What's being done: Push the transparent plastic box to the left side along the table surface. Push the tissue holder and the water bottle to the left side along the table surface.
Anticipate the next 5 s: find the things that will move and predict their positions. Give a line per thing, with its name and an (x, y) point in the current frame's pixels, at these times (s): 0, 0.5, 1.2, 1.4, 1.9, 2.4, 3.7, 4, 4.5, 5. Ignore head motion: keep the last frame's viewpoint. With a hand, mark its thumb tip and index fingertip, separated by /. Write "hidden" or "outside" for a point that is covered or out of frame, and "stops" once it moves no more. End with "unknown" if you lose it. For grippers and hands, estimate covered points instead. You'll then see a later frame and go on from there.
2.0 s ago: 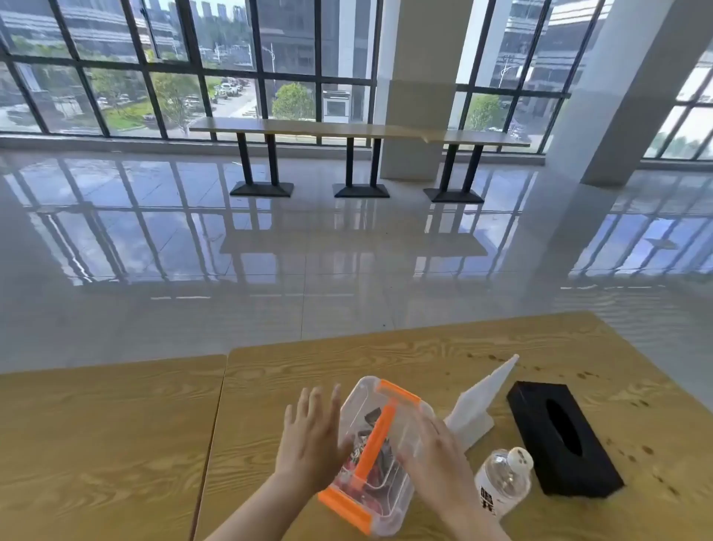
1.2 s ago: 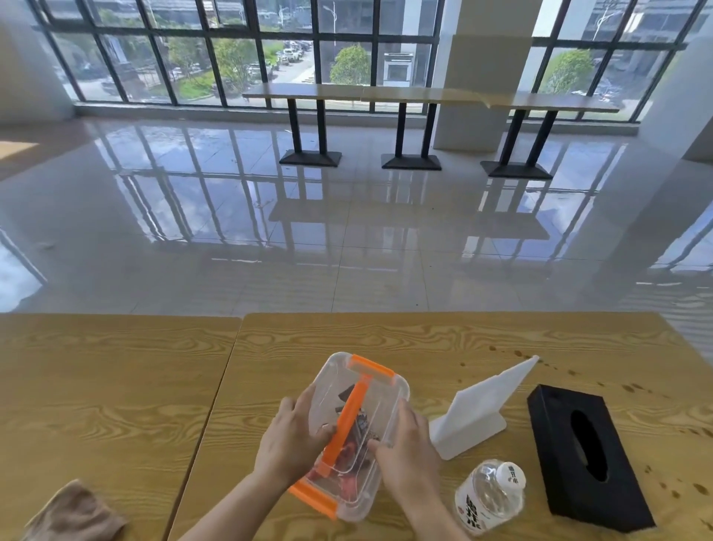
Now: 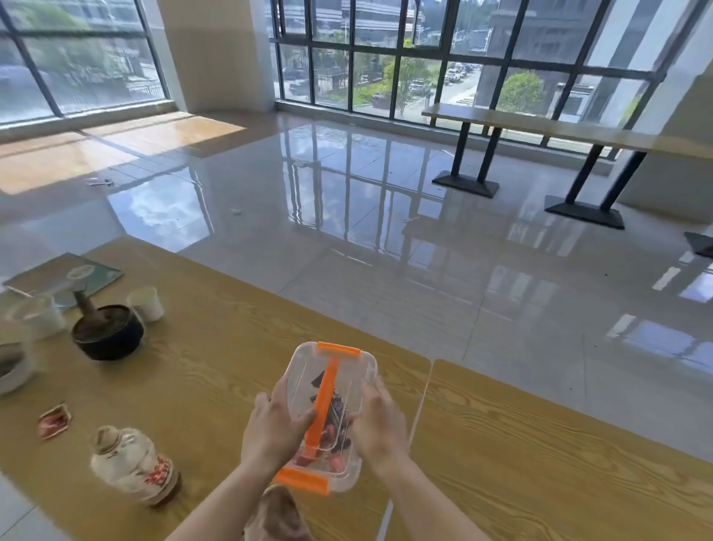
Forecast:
transparent plastic box with orange handle: (324, 415) (281, 398) (279, 397) (268, 393) stops
left hand: (315, 403)/(286, 368) (271, 387)/(244, 364) (290, 387)/(267, 352) (318, 385)/(299, 348) (415, 421)/(400, 369) (581, 522)/(565, 448) outside outside outside outside
right hand: (362, 416)/(364, 370) (324, 392)/(320, 344) (309, 388)/(320, 357) (331, 387)/(347, 357) (436, 425)/(454, 383) outside/(665, 507) outside outside outside outside

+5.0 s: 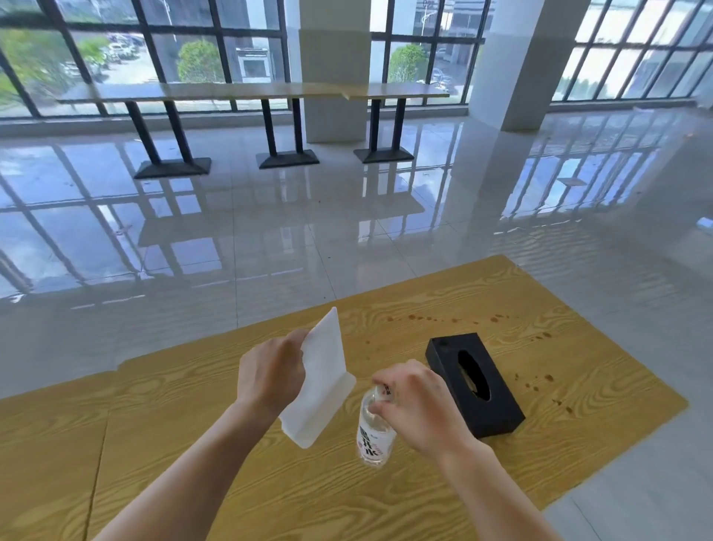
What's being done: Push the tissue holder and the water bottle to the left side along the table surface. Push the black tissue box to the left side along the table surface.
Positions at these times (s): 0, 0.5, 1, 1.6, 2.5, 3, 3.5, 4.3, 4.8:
white tissue holder stand: (320, 377) (164, 417) outside outside outside outside stops
small clear water bottle with white label: (375, 427) (248, 420) (91, 435) (23, 416) (24, 413) (21, 404) stops
left hand: (291, 352)/(312, 336) (100, 400)/(128, 374) outside outside outside outside (78, 387)/(55, 348) (363, 395)/(353, 358) (452, 384)/(436, 355)
right hand: (369, 397)/(368, 368) (217, 403)/(225, 376) (24, 415)/(28, 384) outside outside outside (129, 374)/(140, 343) (413, 390)/(421, 368) (484, 382)/(502, 363)

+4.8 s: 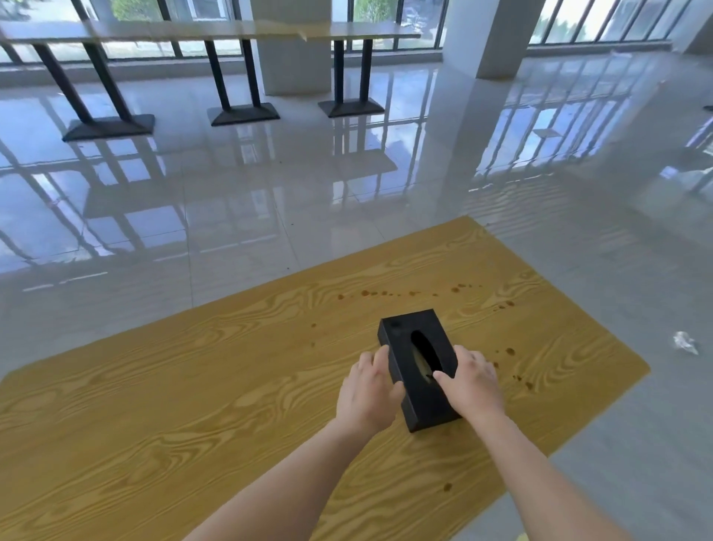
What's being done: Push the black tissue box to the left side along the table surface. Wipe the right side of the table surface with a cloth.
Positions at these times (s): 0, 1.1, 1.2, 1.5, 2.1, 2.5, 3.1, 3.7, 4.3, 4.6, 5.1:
black tissue box: (421, 368) (352, 371) (325, 374) (208, 405) outside outside outside outside outside stops
left hand: (400, 377)/(384, 342) (339, 364)/(318, 348) (309, 370)/(288, 354) (176, 416)/(148, 396) outside outside outside outside outside outside outside
right hand: (438, 369)/(459, 345) (359, 365)/(376, 332) (328, 369)/(344, 334) (190, 409)/(204, 361) outside outside outside outside outside outside outside

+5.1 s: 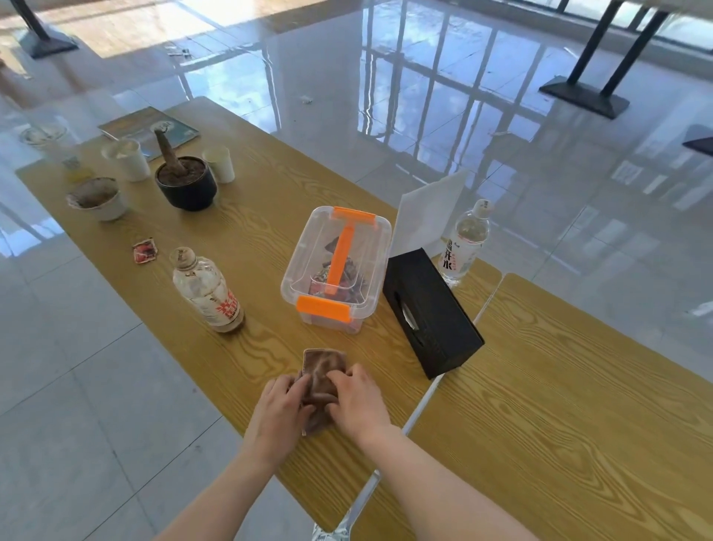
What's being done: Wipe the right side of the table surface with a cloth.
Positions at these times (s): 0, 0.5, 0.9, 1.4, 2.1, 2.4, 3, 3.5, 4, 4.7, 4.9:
brown cloth: (320, 387) (387, 402) (518, 487) outside outside outside outside outside outside outside outside
left hand: (308, 417)/(308, 385) (368, 428)/(377, 397) (489, 497)/(512, 474) outside outside outside outside outside outside outside outside
right hand: (330, 399)/(331, 380) (395, 423)/(390, 401) (519, 510)/(520, 481) outside outside outside outside outside outside outside outside

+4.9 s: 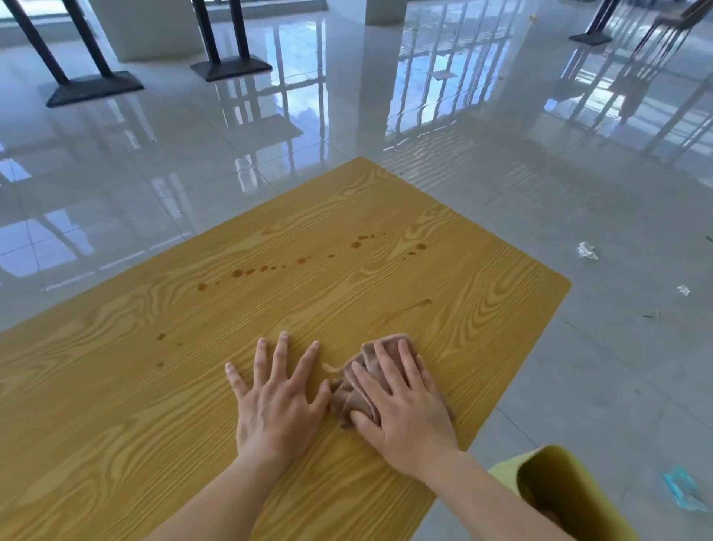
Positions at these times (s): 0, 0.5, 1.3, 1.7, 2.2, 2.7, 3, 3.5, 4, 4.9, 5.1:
brown cloth: (381, 379) (391, 344) (436, 301) (460, 264) (445, 250) (412, 255) (440, 255) (432, 249) (417, 269) (364, 261) (376, 242)
left hand: (328, 378)/(313, 340) (319, 375)/(311, 340) (363, 326)/(337, 295) (362, 326)/(337, 296) (363, 325)/(339, 294) (363, 326)/(339, 294) (363, 324)/(340, 295) (360, 311)/(331, 285) (361, 309)/(333, 283) (359, 310)/(330, 285) (358, 308)/(322, 283)
right hand: (356, 409)/(361, 358) (373, 365)/(373, 325) (414, 314)/(419, 282) (435, 269)/(445, 248) (427, 254)/(429, 234) (398, 266)/(393, 242) (427, 267)/(425, 241) (417, 260)/(415, 236) (410, 287)/(399, 259) (354, 280)/(343, 253) (359, 252)/(359, 229)

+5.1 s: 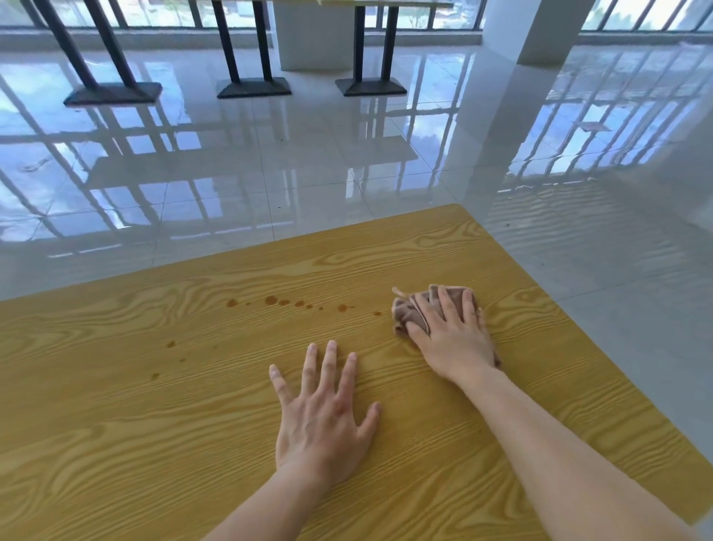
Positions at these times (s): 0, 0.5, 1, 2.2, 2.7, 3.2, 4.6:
brown cloth: (437, 315) (421, 315) (369, 294) (364, 328) (283, 337) (179, 349) (304, 294)
left hand: (380, 398)/(351, 346) (271, 410)/(267, 362) (276, 411)/(268, 362) (154, 424)/(148, 390) (105, 437)/(75, 391) (83, 439)/(78, 390) (96, 436)/(83, 388)
right hand: (411, 320)/(422, 291) (387, 319)/(404, 292) (340, 302)/(351, 275) (343, 343)/(352, 307) (247, 354)/(264, 315) (151, 370)/(157, 331) (281, 301)/(290, 272)

